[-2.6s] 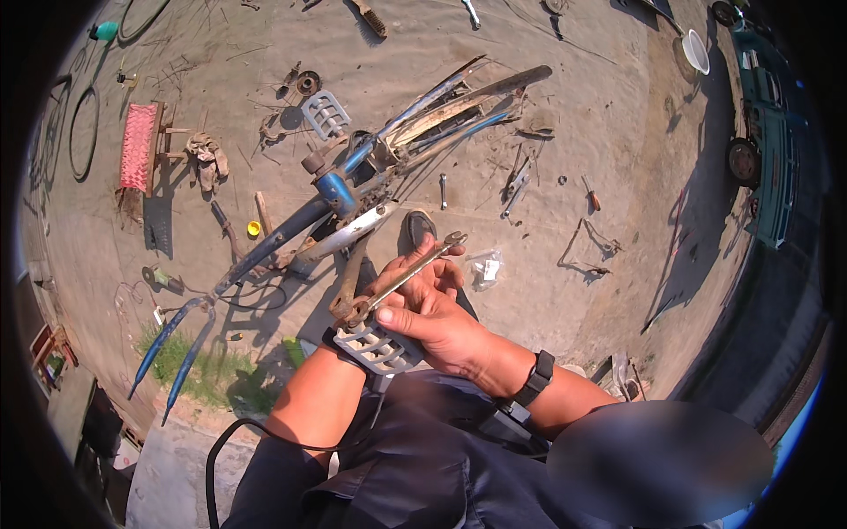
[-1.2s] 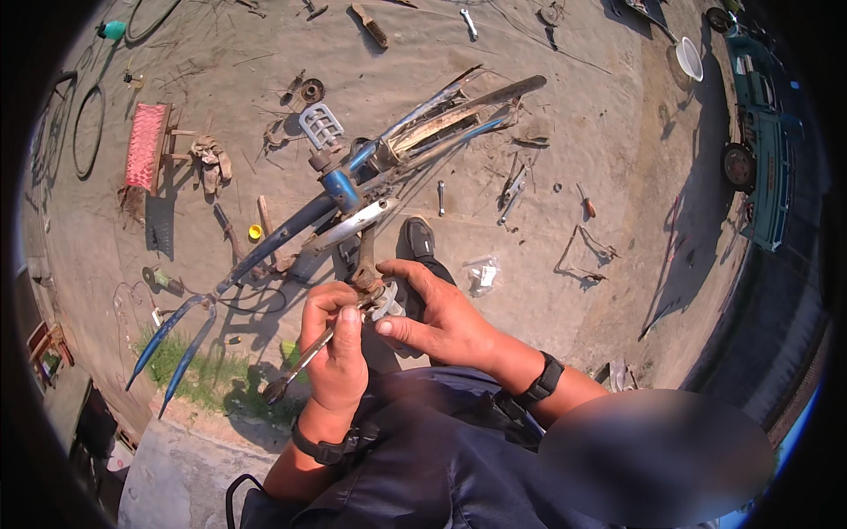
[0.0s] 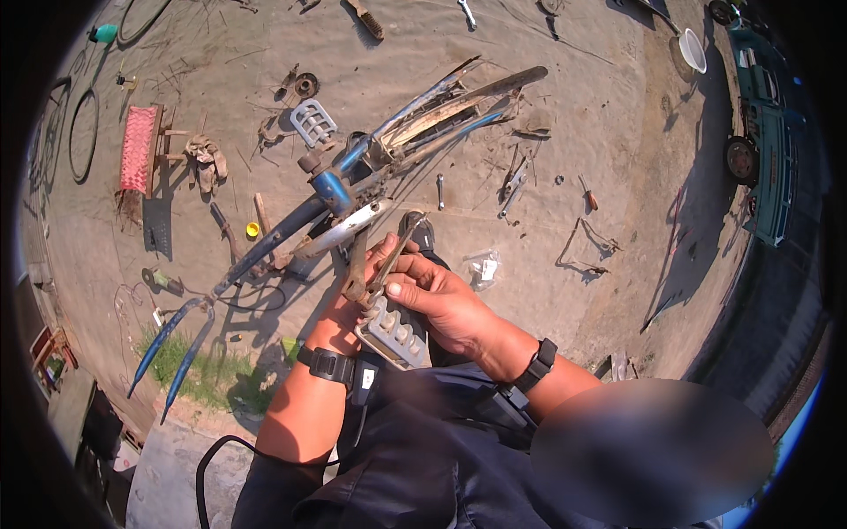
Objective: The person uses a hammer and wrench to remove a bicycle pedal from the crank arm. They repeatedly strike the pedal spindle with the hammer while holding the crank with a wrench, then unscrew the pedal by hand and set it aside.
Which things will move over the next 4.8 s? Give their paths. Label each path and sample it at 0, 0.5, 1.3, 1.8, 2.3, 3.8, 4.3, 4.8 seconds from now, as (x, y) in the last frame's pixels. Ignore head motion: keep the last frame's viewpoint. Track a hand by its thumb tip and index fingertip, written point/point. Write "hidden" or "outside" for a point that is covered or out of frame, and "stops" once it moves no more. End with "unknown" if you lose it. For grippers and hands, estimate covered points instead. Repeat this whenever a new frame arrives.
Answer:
long rusty wrench: (394, 255) (472, 235) (348, 286) (398, 254) (406, 250) hidden (381, 265) (383, 274)
grey bicycle pedal: (394, 335) (415, 314) (417, 311) (409, 320) (406, 329) (420, 316) (402, 333) (375, 349)
rusty crank arm: (356, 267) (372, 253) (379, 252) (368, 257) (365, 258) (377, 249) (362, 262) (344, 277)
left hand: (390, 235)/(411, 257) (361, 277)/(372, 269) (310, 290)/(337, 284) (390, 235)/(418, 255) (404, 235)/(427, 261) (362, 247)/(396, 251) (367, 262)/(396, 268) (389, 249)/(396, 283)
right hand: (393, 278)/(375, 271) (410, 278)/(420, 260) (396, 293)/(408, 255) (408, 259)/(379, 262) (391, 263)/(373, 268) (407, 254)/(384, 272) (386, 273)/(367, 279) (363, 295)/(341, 304)

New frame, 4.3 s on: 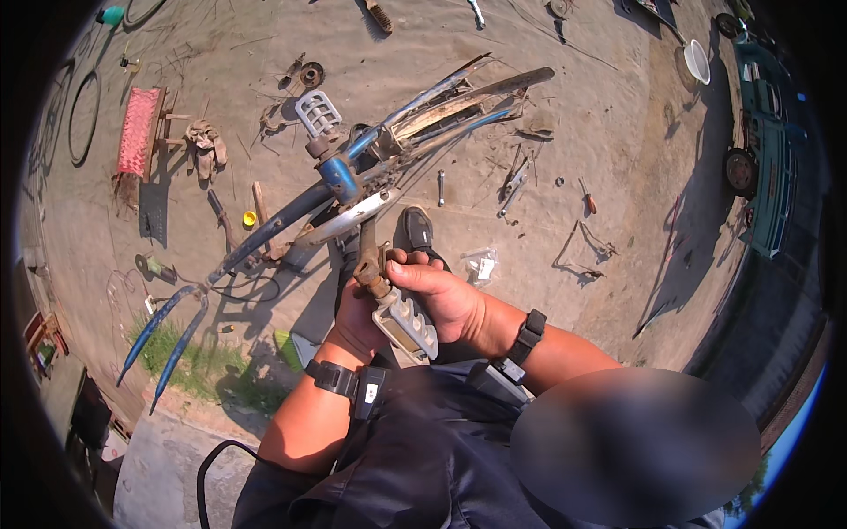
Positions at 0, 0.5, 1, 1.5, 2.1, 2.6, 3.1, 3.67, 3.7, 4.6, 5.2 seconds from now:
long rusty wrench: (386, 255) (388, 265) (463, 249) (501, 271) (354, 284) (339, 297) (376, 308) (397, 321) (398, 322) (394, 312) (395, 312)
grey bicycle pedal: (406, 325) (386, 347) (404, 325) (428, 302) (454, 275) (451, 275) (444, 282) (448, 289) stops
rusty crank arm: (368, 251) (348, 266) (370, 250) (360, 253) (395, 229) (403, 226) (392, 233) stops
left hand: (373, 251)/(402, 259) (395, 240)/(401, 275) (367, 293)/(374, 286) (531, 281)/(503, 265) (311, 295)/(320, 289) (297, 268)/(305, 257) (409, 291)/(409, 284) (429, 296)/(430, 292) (431, 298)/(431, 292) (438, 309)/(434, 291) (440, 310)/(435, 291)
right hand: (393, 263)/(373, 268) (368, 284)/(344, 294) (378, 301)/(389, 281) (386, 316)/(386, 289) (430, 275)/(428, 258) (436, 267)/(426, 251) (421, 254)/(417, 262) (409, 260)/(417, 258) (409, 260)/(415, 260) (416, 262)/(420, 270) (417, 260)/(416, 267)

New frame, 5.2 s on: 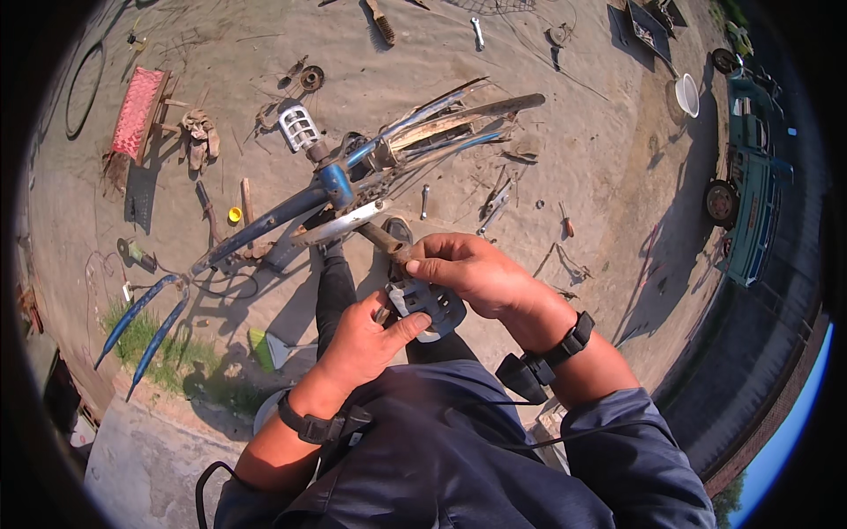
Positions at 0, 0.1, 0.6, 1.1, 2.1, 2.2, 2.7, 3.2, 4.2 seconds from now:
long rusty wrench: (381, 315) (381, 315) (378, 312) (384, 317) (387, 328) (395, 325) (505, 251) (564, 138) (599, 128)
grey bicycle pedal: (429, 305) (428, 306) (423, 307) (432, 315) (522, 309) (523, 302) (527, 266) (527, 266) hidden
rusty crank arm: (383, 239) (383, 240) (381, 239) (384, 241) (369, 273) stops
left hand: (424, 316)/(419, 298) (423, 316)/(419, 299) (416, 316)/(408, 300) (422, 325)/(418, 311) (406, 337)/(398, 329) (416, 333)/(406, 327) (521, 253)/(506, 257) (575, 142)/(554, 146) (606, 130)/(602, 140)
right hand: (406, 267)/(404, 274) (404, 268)/(404, 273) (399, 273)/(406, 268) (403, 277)/(412, 274) (561, 317)/(565, 318) (570, 329)/(574, 329) (559, 354)/(553, 349) (629, 293)/(621, 290) (695, 60)/(689, 61)

